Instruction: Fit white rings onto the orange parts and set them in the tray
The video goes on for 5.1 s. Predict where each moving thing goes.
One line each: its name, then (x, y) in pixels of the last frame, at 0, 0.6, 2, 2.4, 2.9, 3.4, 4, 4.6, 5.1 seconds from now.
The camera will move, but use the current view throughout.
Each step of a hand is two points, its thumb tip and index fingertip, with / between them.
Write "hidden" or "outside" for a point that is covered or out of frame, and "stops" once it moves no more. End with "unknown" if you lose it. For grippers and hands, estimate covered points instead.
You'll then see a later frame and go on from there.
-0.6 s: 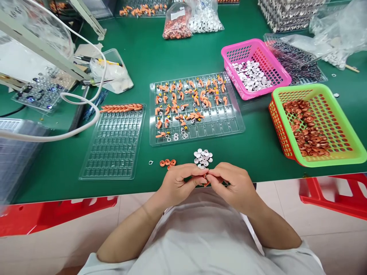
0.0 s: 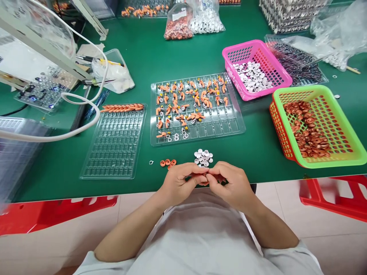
small orange plastic part: (206, 179) (212, 172) (214, 169) (218, 170) (213, 176) (213, 174) (214, 170) (217, 173) (215, 169)
left hand: (207, 177)/(211, 173) (210, 169)/(210, 166) (209, 171)/(209, 170) (210, 176)/(214, 173) (213, 184)/(219, 175) (215, 179)/(215, 173) (212, 173)/(215, 170) (218, 173)/(222, 167) (216, 167)/(217, 162)
right hand: (210, 175)/(208, 181) (214, 175)/(212, 170) (216, 174)/(215, 159) (221, 175)/(223, 157) (217, 179)/(219, 160) (221, 176)/(218, 167) (220, 172)/(216, 171) stops

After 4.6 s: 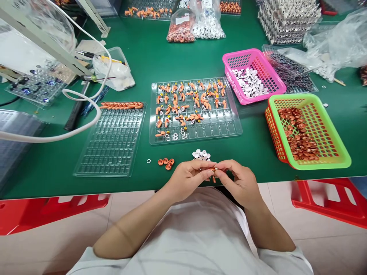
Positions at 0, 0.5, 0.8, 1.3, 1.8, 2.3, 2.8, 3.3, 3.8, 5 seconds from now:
small orange plastic part: (214, 173) (213, 168) (214, 168) (212, 168) (211, 166) (211, 168) (209, 169) (209, 170) stops
left hand: (215, 173)/(219, 167) (213, 166)/(215, 162) (214, 170)/(215, 165) (212, 170)/(214, 165) (208, 170)/(215, 162) (208, 172)/(217, 164) (209, 173)/(213, 165) (208, 172)/(212, 166) (205, 172)/(211, 169) (206, 172)/(209, 168)

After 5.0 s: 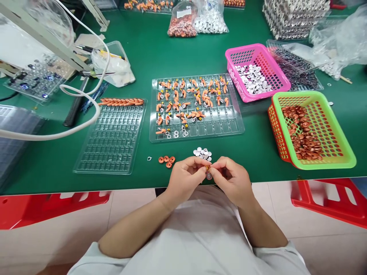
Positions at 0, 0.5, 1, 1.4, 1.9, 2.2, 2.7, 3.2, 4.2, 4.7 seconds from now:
left hand: (208, 171)/(211, 167) (209, 170)/(212, 166) (207, 170)/(216, 165) (204, 172)/(215, 169) (206, 170)/(213, 166) (210, 170)/(215, 167) (207, 168)/(210, 165) (210, 165)/(211, 162) (211, 163)/(216, 160) (210, 166)/(217, 163)

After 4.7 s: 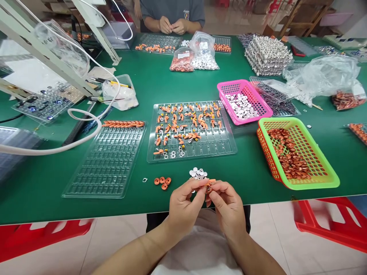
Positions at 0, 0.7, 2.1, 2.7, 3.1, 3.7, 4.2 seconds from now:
small orange plastic part: (209, 189) (208, 189) (211, 197) stops
left hand: (205, 188)/(211, 185) (204, 189)/(211, 184) (212, 202)/(212, 196) (209, 204)/(215, 202) stops
right hand: (212, 194)/(213, 191) (210, 196)/(211, 190) (215, 200)/(210, 193) stops

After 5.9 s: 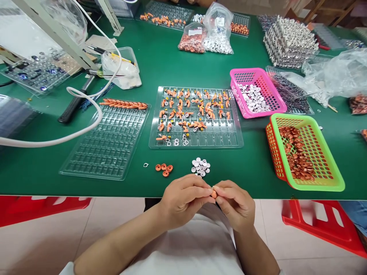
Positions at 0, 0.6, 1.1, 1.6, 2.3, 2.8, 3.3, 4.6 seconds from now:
small orange plastic part: (214, 194) (211, 191) (211, 185) (212, 182) (213, 186) (212, 187) (210, 187) (213, 191)
left hand: (212, 197)/(216, 196) (210, 192)/(217, 184) (207, 184)/(217, 179) (207, 183)/(215, 177) (205, 188)/(219, 183) (208, 188)/(216, 183) (211, 192)/(212, 179) (211, 193)/(217, 194)
right hand: (217, 198)/(215, 190) (217, 196)/(213, 187) (215, 188)/(211, 181) (216, 187)/(211, 179) (216, 189)/(213, 184) (216, 190)/(213, 183) (215, 192)/(212, 183) (217, 195)/(215, 186)

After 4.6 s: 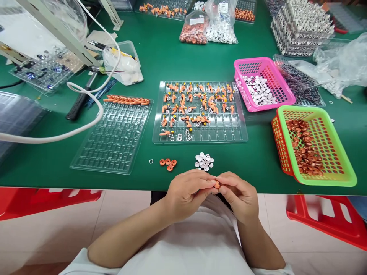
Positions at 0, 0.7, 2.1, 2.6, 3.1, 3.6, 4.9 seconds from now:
left hand: (215, 187)/(221, 188) (210, 186)/(218, 187) (210, 188)/(217, 190) (209, 188)/(216, 188) (209, 186)/(219, 181) (208, 184)/(218, 181) (206, 187)/(221, 182)
right hand: (221, 189)/(219, 180) (220, 188)/(217, 181) (219, 191)/(216, 183) (219, 191)/(216, 182) (218, 189)/(214, 184) (219, 187)/(213, 181) (217, 187)/(212, 187)

